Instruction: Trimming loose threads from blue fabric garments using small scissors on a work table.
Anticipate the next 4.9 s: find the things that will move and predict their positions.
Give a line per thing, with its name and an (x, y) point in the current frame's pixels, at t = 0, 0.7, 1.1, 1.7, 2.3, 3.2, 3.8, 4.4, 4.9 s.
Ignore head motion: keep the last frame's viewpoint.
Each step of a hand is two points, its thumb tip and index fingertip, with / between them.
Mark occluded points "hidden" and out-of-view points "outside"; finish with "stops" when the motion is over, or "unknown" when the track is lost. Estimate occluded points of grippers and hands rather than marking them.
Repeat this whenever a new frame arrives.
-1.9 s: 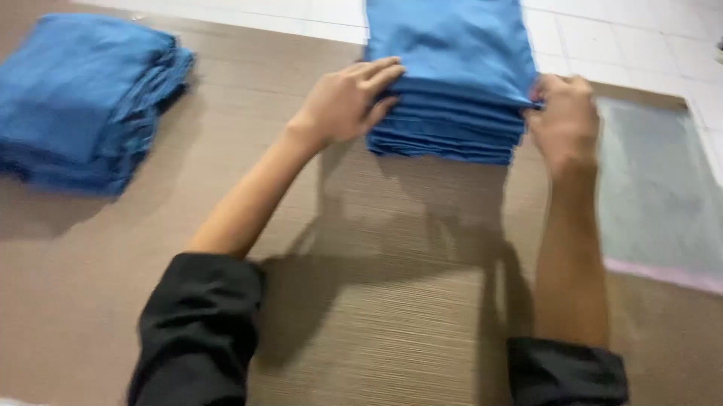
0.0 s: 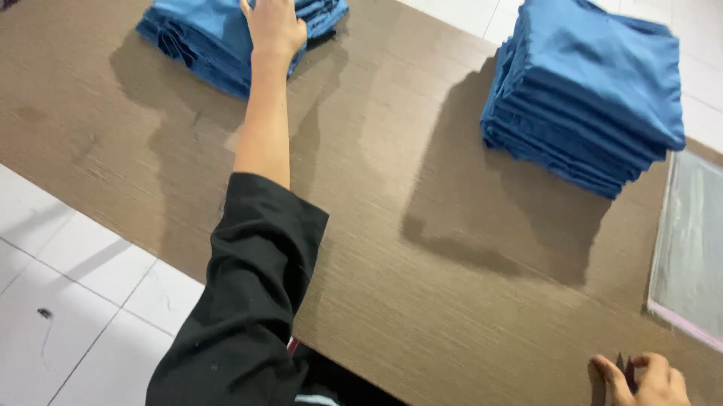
folded blue satin garment: hidden (232, 18) (352, 177) (474, 258) (473, 245) (479, 251) (474, 249) (469, 239) (484, 249)
small black thread snips: (626, 373) (619, 369) (598, 355) (630, 340) (538, 311) (575, 302) (585, 257) (593, 216) (580, 295)
right hand: (598, 359)/(637, 364) (593, 354)/(626, 360) (588, 360)/(615, 336) (627, 345)/(625, 342) (517, 315)/(523, 309) (541, 299)/(545, 289) (558, 242)/(563, 245) (571, 198)/(585, 200) (541, 299)/(553, 286)

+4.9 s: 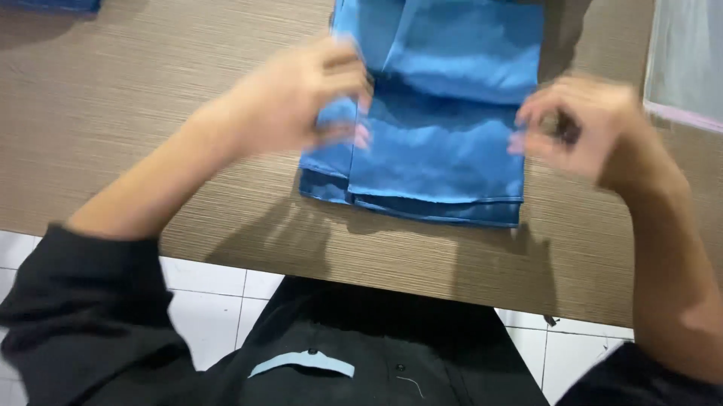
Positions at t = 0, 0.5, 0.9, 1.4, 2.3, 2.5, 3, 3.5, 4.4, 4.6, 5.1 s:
folded blue satin garment: (435, 107) (432, 100) (431, 99) (433, 106) (433, 90) (435, 90) (448, 71) (437, 74) stops
small black thread snips: (561, 125) (548, 186) (561, 157) (576, 176) (563, 162) (556, 163) (562, 141) (572, 165) (472, 162) (465, 165) (454, 158)
left hand: (360, 134)/(360, 98) (365, 188)/(361, 172) (368, 132)/(357, 132) (370, 129)/(361, 128) (366, 109)/(361, 113) (363, 120)/(365, 98) (383, 83)/(381, 61) (394, 148)/(413, 137) (414, 148)/(408, 146) (417, 149)/(415, 150) (420, 143)/(418, 137)
right hand: (518, 146)/(529, 126) (513, 192)/(512, 179) (519, 171)/(514, 157) (522, 197)/(522, 185) (520, 143)/(529, 144) (517, 146)/(523, 145) (533, 121)/(536, 122) (546, 136)/(545, 130) (463, 154)/(462, 141) (460, 164)/(462, 145) (454, 170)/(471, 160)

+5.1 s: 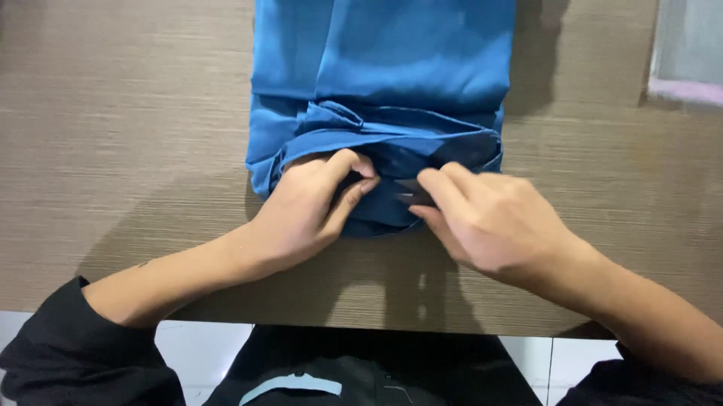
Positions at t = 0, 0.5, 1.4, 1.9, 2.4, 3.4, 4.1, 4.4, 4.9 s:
folded blue satin garment: (378, 104) (376, 107) (378, 115) (373, 113) (361, 121) (367, 113) (369, 118) (378, 115) (378, 114)
small black thread snips: (416, 192) (403, 191) (406, 177) (419, 172) (370, 184) (348, 226) (345, 184) (347, 165) (345, 160)
left hand: (371, 185)/(369, 176) (375, 207)/(381, 200) (357, 221)/(370, 224) (307, 284)/(331, 281) (219, 216)/(225, 223) (268, 183)/(251, 176) (261, 163)/(253, 151) (268, 188)/(268, 202) (240, 157)/(248, 190)
right hand: (417, 207)/(436, 193) (417, 206)/(417, 191) (417, 193)/(418, 173) (418, 190)/(426, 168) (359, 190)/(359, 151) (333, 220)/(324, 202) (320, 188)/(327, 198) (323, 168)/(350, 185) (324, 160)/(351, 180)

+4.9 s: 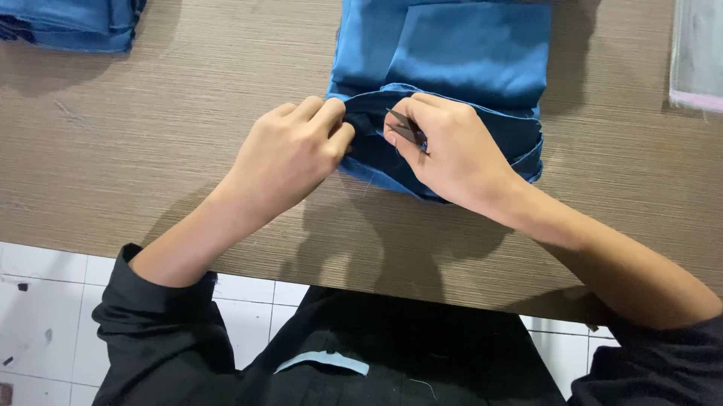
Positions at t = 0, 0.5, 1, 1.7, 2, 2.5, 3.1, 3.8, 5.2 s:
small black thread snips: (407, 129) (402, 132) (393, 147) (371, 132) (362, 132) (361, 131) (380, 216) hidden (351, 141)
left hand: (322, 122)/(325, 150) (335, 125)/(344, 141) (351, 121)/(347, 132) (347, 123)/(340, 124) (348, 126)/(344, 130) (348, 127)/(345, 132) (337, 130)/(346, 124) (343, 139)/(353, 136) (348, 122)/(343, 128)
right hand: (389, 129)/(411, 144) (383, 134)/(409, 146) (374, 156)/(376, 158) (383, 146)/(391, 130) (369, 145)/(373, 131) (373, 146)/(376, 127) (378, 207)/(357, 178) (369, 191)/(343, 184) (354, 156)/(363, 134)

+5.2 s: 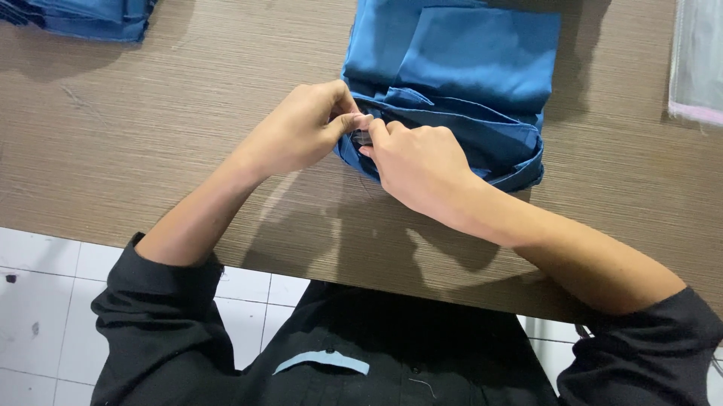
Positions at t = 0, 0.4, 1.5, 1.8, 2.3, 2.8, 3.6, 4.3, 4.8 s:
folded blue satin garment: (447, 95) (446, 94) (447, 96) (447, 96) (445, 99) (445, 94) (444, 87) (438, 92) (438, 84)
small black thread snips: (363, 138) (363, 137) (358, 145) (367, 143) (395, 144) (405, 145) (407, 130) (386, 182) (367, 124)
left hand: (360, 119)/(355, 125) (358, 114)/(354, 122) (96, 175)/(51, 126) (320, 155)/(326, 135) (336, 134)/(340, 128) (354, 144)/(361, 136) (349, 122)/(347, 126) (348, 118)/(351, 121) (342, 118)/(341, 115)
right hand: (365, 153)/(373, 131) (370, 151)/(381, 133) (370, 150)/(380, 147) (371, 141)/(378, 143) (386, 142)/(392, 145) (388, 134)/(393, 142) (392, 125)/(389, 133) (366, 173)/(361, 177) (371, 145)/(383, 125)

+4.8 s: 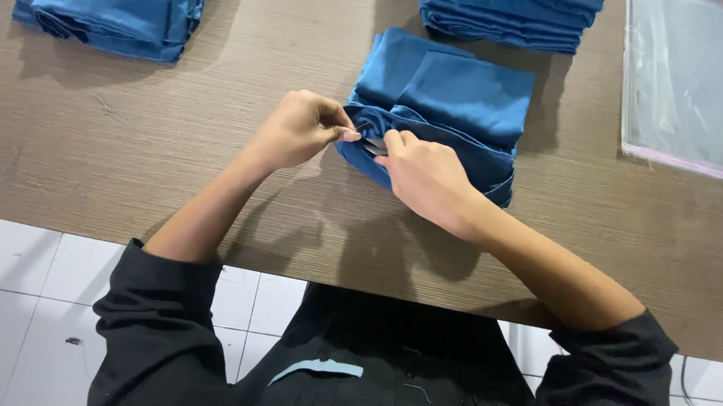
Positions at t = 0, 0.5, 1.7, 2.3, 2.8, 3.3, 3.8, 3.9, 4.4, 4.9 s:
folded blue satin garment: (438, 115) (438, 116) (437, 117) (436, 121) (435, 120) (426, 118) (434, 114) (431, 113) (424, 111) (419, 110)
small black thread snips: (376, 145) (364, 140) (359, 136) (351, 131) (349, 129) (451, 159) (483, 134) (483, 138) hidden hidden
left hand: (357, 138)/(356, 135) (357, 139)/(355, 135) (334, 117)/(329, 118) (343, 121)/(335, 129) (335, 120)/(332, 129) (168, 114)/(146, 56) (335, 150)/(344, 149) (338, 154)/(339, 159) (330, 165)/(340, 161) (329, 159)/(344, 137)
right hand: (379, 163)/(390, 147) (374, 154)/(373, 136) (366, 149)/(372, 132) (356, 142)/(368, 132) (352, 140)/(365, 134) (443, 152)/(451, 136) (487, 137)/(483, 119) (490, 140)/(483, 120) (385, 168)/(362, 157) (372, 171)/(363, 172)

